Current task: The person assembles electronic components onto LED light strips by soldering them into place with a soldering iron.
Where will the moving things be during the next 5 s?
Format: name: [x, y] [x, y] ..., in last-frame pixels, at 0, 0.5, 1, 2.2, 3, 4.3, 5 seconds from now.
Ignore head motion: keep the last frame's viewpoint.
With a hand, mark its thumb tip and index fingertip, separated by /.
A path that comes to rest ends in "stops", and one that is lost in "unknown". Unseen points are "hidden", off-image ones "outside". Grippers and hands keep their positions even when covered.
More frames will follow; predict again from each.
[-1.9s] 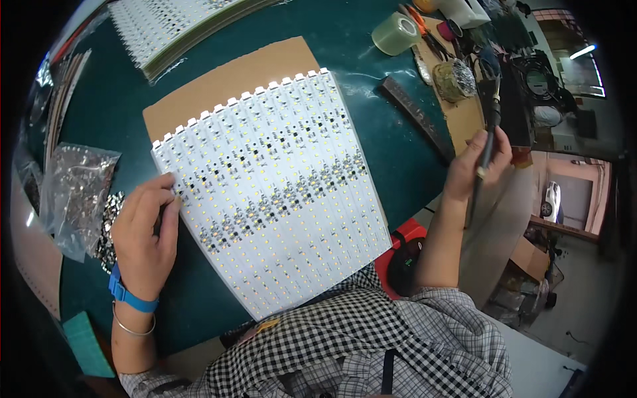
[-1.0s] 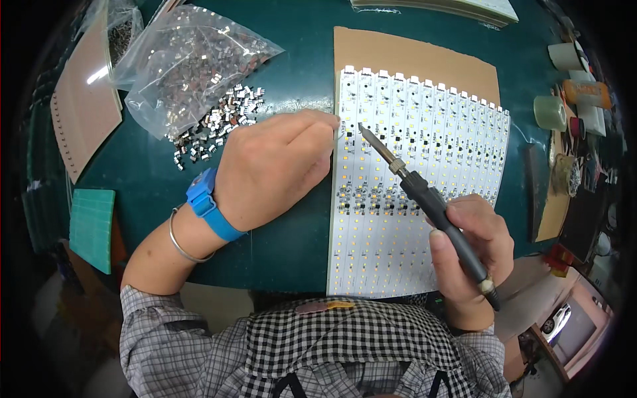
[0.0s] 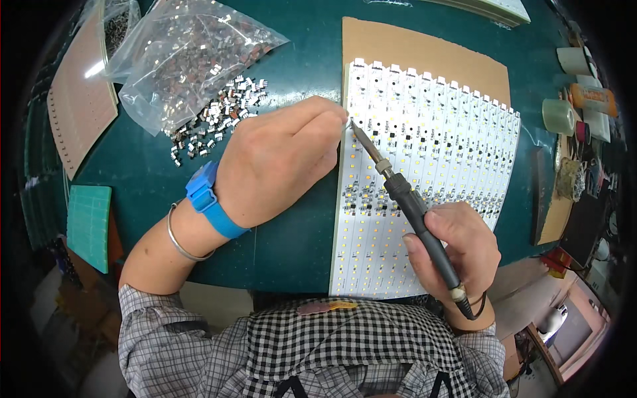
black-handled soldering iron: [404, 196] [401, 199] [497, 208] [576, 248] [584, 210] stops
white LED strip panel with pink back: [426, 186] [426, 186] [426, 186] [426, 186] [426, 186] [575, 170] [455, 231]
left hand: [329, 135]/[331, 136] [335, 136]/[338, 135] [333, 141]/[328, 138] [266, 131]/[263, 127] [300, 156]/[299, 146] [271, 90]/[283, 51] [310, 182]/[329, 188]
right hand: [403, 235]/[429, 217] [397, 240]/[424, 220] [492, 255]/[520, 231] [566, 232]/[571, 234] [565, 193]/[561, 182] [576, 213]/[585, 206] [519, 212]/[533, 203]

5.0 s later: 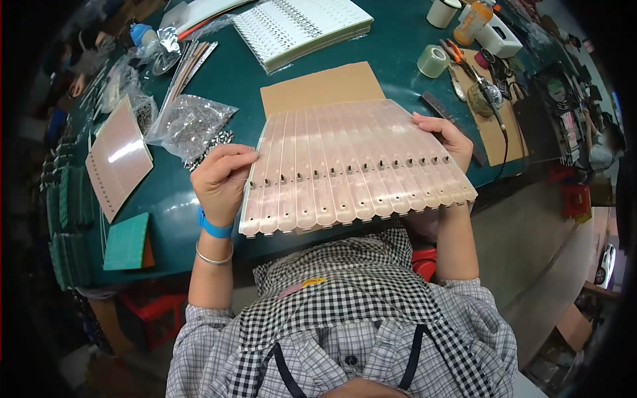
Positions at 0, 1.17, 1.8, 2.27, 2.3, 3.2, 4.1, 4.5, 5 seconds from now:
white LED strip panel with pink back: [343, 159] [342, 152] [341, 152] [339, 155] [340, 154] [338, 159] [340, 160] [359, 158] [360, 160]
left hand: [253, 161]/[256, 154] [253, 154]/[256, 146] [254, 157]/[256, 149] [246, 159]/[247, 148] [246, 159]/[247, 149] [241, 167]/[231, 147] [248, 163]/[250, 153] [266, 169]/[267, 160] [280, 202]/[274, 187]
right hand: [413, 136]/[420, 123] [427, 128]/[425, 115] [424, 129]/[424, 115] [414, 137]/[419, 116] [414, 137]/[419, 116] [409, 140]/[414, 123] [418, 140]/[420, 120] [429, 125]/[426, 111] [431, 123]/[426, 112]

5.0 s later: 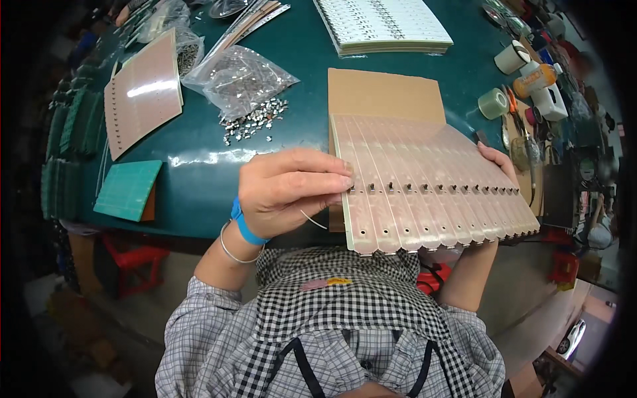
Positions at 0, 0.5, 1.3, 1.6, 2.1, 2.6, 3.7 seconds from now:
white LED strip panel with pink back: [423, 177] [418, 178] [415, 178] [424, 175] [419, 175] [402, 175] [428, 150]
thin solder wire: [311, 219] [311, 230] [292, 221] hidden hidden hidden hidden
left hand: [343, 197]/[349, 181] [339, 205]/[347, 191] [321, 187]/[325, 181] [318, 189]/[318, 175] [286, 185]/[283, 162] [275, 177]/[270, 152] [314, 106]/[315, 108]
right hand: [484, 163]/[481, 150] [485, 165]/[483, 153] [475, 176]/[481, 155] [473, 176]/[480, 156] [469, 180]/[482, 160] unknown

